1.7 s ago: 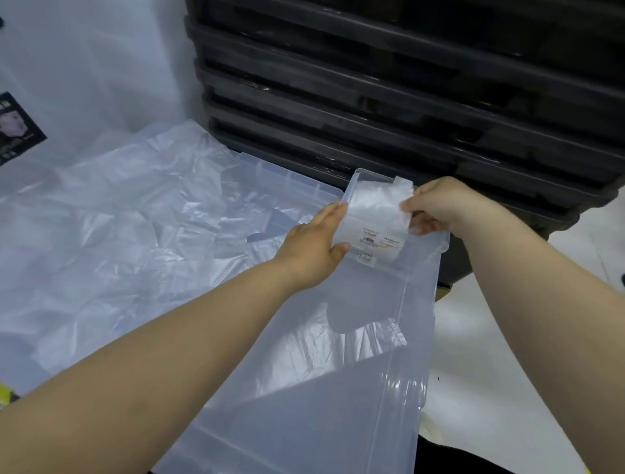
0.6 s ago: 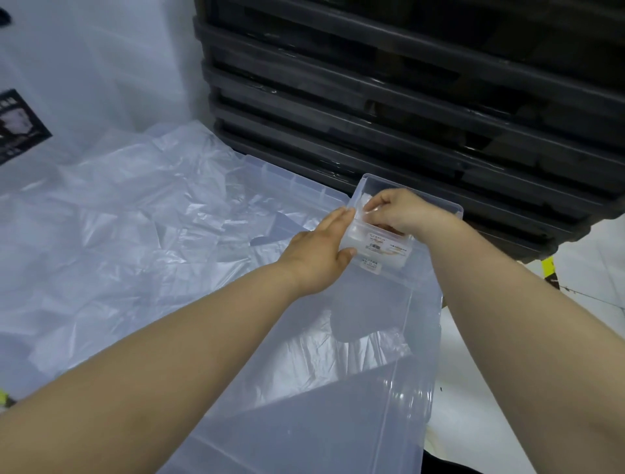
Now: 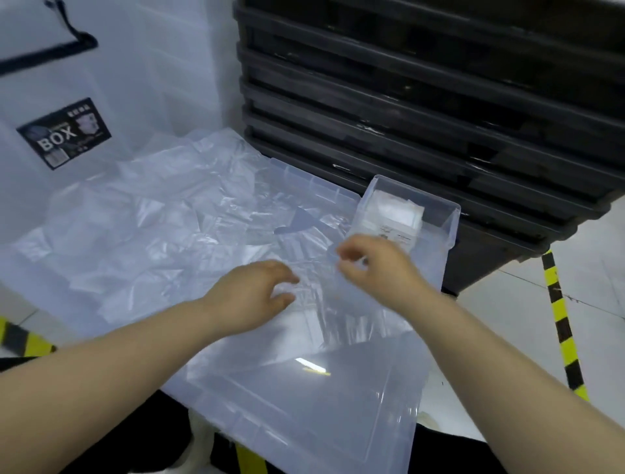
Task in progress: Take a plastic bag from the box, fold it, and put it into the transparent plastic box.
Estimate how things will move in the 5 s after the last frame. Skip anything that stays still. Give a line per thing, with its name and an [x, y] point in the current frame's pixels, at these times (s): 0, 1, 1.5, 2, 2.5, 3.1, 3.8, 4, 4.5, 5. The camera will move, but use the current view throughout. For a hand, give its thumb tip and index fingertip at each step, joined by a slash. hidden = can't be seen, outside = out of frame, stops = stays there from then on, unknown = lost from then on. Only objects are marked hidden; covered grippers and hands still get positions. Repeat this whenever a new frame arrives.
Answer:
translucent plastic bag: [303, 313] [279, 304] [280, 309] [276, 313] [287, 310] [284, 306] [293, 318] [292, 320] [295, 323] [301, 322]
left hand: [307, 287]/[307, 269] [259, 339]/[241, 361] [249, 334]/[254, 336] [222, 290]/[217, 285] [281, 323]/[266, 328] [281, 333]/[273, 306] [262, 323]/[258, 338] [249, 315]/[238, 333] [271, 311]/[270, 285] [278, 327]/[268, 309]
right hand: [336, 257]/[330, 245] [281, 390]/[285, 336] [316, 339]/[321, 351] [337, 313]/[344, 326] [344, 297]/[349, 304] [306, 346]/[299, 338] [343, 319]/[345, 332] [347, 321]/[349, 338] [345, 310]/[351, 320] [389, 324]/[385, 325]

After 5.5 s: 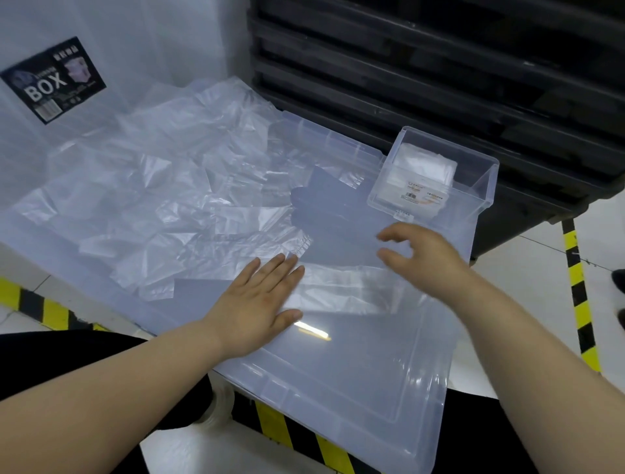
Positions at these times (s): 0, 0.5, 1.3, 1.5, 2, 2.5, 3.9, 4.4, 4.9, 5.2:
translucent plastic bag: [327, 289] [331, 289] [325, 289] [330, 291] [319, 289] [317, 270] [325, 268] [323, 265] [330, 250] [331, 252]
left hand: [301, 292]/[286, 273] [303, 293]/[288, 270] [306, 298]/[284, 283] [289, 323]/[300, 253] [291, 304]/[297, 241] [286, 259]/[254, 194] [298, 303]/[304, 289] [308, 335]/[313, 320] [317, 286]/[305, 305] [312, 280]/[307, 246]
right hand: [373, 249]/[369, 235] [394, 299]/[394, 285] [307, 290]/[325, 297] [355, 312]/[363, 262] [323, 272]/[328, 249] [324, 270]/[339, 269] [351, 363]/[348, 348] [314, 329]/[319, 337] [316, 311]/[334, 303] [332, 286]/[333, 290]

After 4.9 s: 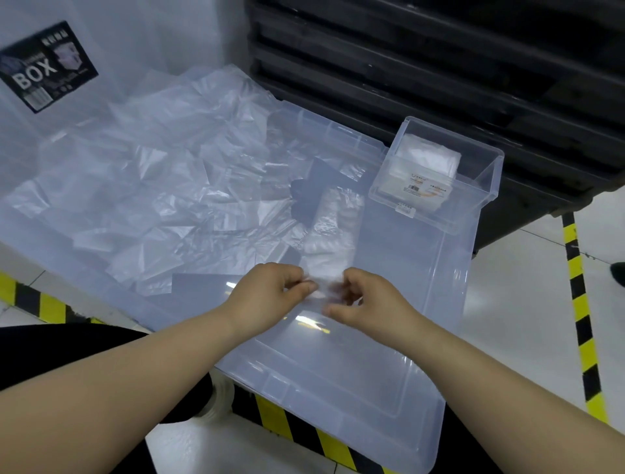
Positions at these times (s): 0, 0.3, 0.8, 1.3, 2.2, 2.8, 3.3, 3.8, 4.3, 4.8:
translucent plastic bag: [331, 244] [332, 245] [331, 245] [331, 246] [308, 262] [308, 255] [313, 255] [305, 257] stops
left hand: [318, 280]/[306, 300] [313, 274]/[307, 240] [314, 319]/[314, 300] [308, 315]/[310, 301] [291, 297]/[301, 292] [293, 259]/[292, 256] [313, 262]/[310, 237] [308, 263]/[299, 222] [317, 269]/[296, 217] [320, 271]/[296, 217]
right hand: [317, 306]/[335, 298] [333, 280]/[334, 284] [333, 269]/[339, 277] [343, 240]/[351, 225] [329, 298]/[321, 295] [323, 254]/[328, 264] [321, 242]/[324, 255] [306, 251]/[304, 222] [324, 259]/[321, 241] [322, 243]/[336, 210]

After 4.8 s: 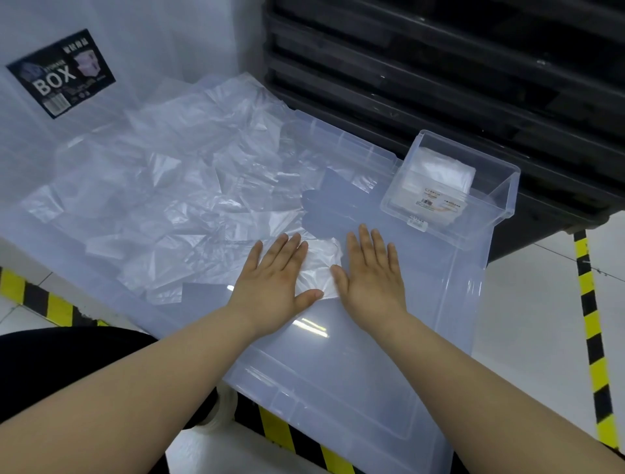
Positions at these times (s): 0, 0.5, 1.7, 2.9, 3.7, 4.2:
translucent plastic bag: [318, 269] [312, 268] [333, 263] [449, 163] [435, 186] [440, 182]
left hand: [331, 285]/[307, 228] [296, 272]/[289, 230] [328, 247]/[322, 255] [406, 186]/[413, 154] [410, 191]/[415, 154] [285, 253]/[288, 223]
right hand: [333, 256]/[347, 222] [344, 278]/[334, 227] [342, 269]/[366, 223] [461, 163]/[460, 155] [422, 176]/[409, 169] [324, 216]/[319, 199]

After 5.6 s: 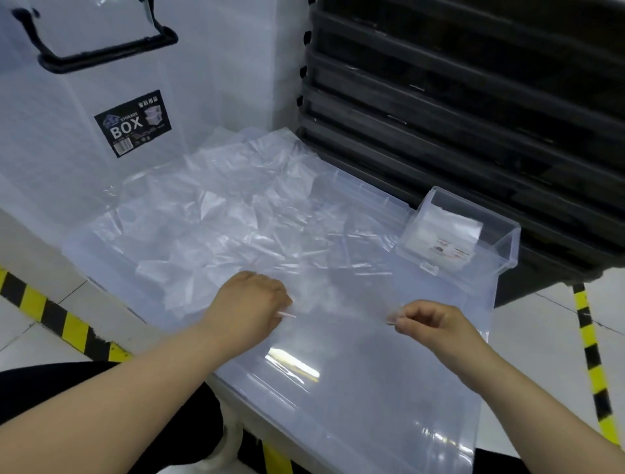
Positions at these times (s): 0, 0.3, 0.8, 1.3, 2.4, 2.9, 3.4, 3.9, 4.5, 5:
translucent plastic bag: [327, 274] [334, 289] [337, 289] [343, 293] [354, 318] [351, 314] [351, 302] [347, 307] [357, 305] [355, 303]
left hand: [273, 334]/[279, 330] [316, 366]/[306, 376] [359, 330]/[326, 351] [301, 342]/[310, 324] [286, 382]/[316, 361] [308, 346]/[315, 353] [294, 306]/[299, 313] [294, 286]/[291, 272] [350, 344]/[339, 281] [341, 346]/[335, 279]
right hand: [387, 319]/[389, 325] [418, 323]/[404, 317] [348, 354]/[345, 319] [387, 336]/[370, 324] [439, 299]/[429, 283] [345, 360]/[348, 315] [401, 325]/[395, 331] [399, 320]/[397, 327] [443, 315]/[439, 299] [350, 343]/[358, 296]

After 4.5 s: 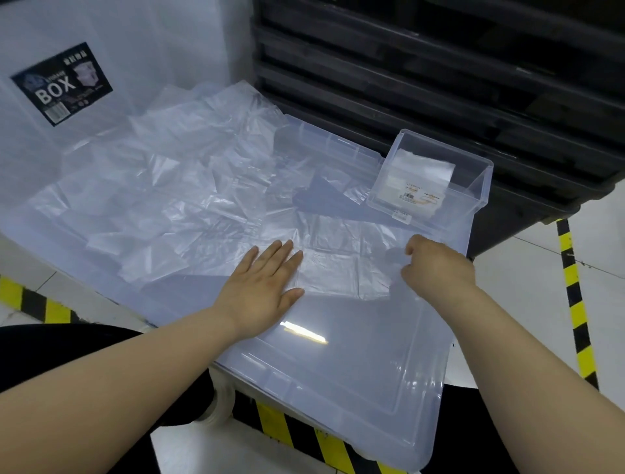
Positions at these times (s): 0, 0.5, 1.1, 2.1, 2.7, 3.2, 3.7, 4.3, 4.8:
translucent plastic bag: [322, 259] [318, 256] [316, 249] [318, 268] [324, 266] [324, 266] [320, 265] [317, 267] [310, 284]
left hand: [305, 295]/[303, 236] [294, 297]/[300, 236] [264, 258]/[272, 242] [297, 275]/[283, 265] [299, 277]/[272, 263] [302, 282]/[281, 253] [290, 292]/[286, 233] [280, 295]/[281, 233] [295, 292]/[279, 235]
right hand: [412, 261]/[409, 246] [315, 296]/[324, 250] [364, 262]/[351, 260] [355, 259]/[356, 263] [415, 227]/[412, 214] [377, 261]/[372, 242] [382, 232]/[384, 213] [360, 250]/[366, 242] [323, 276]/[327, 256]

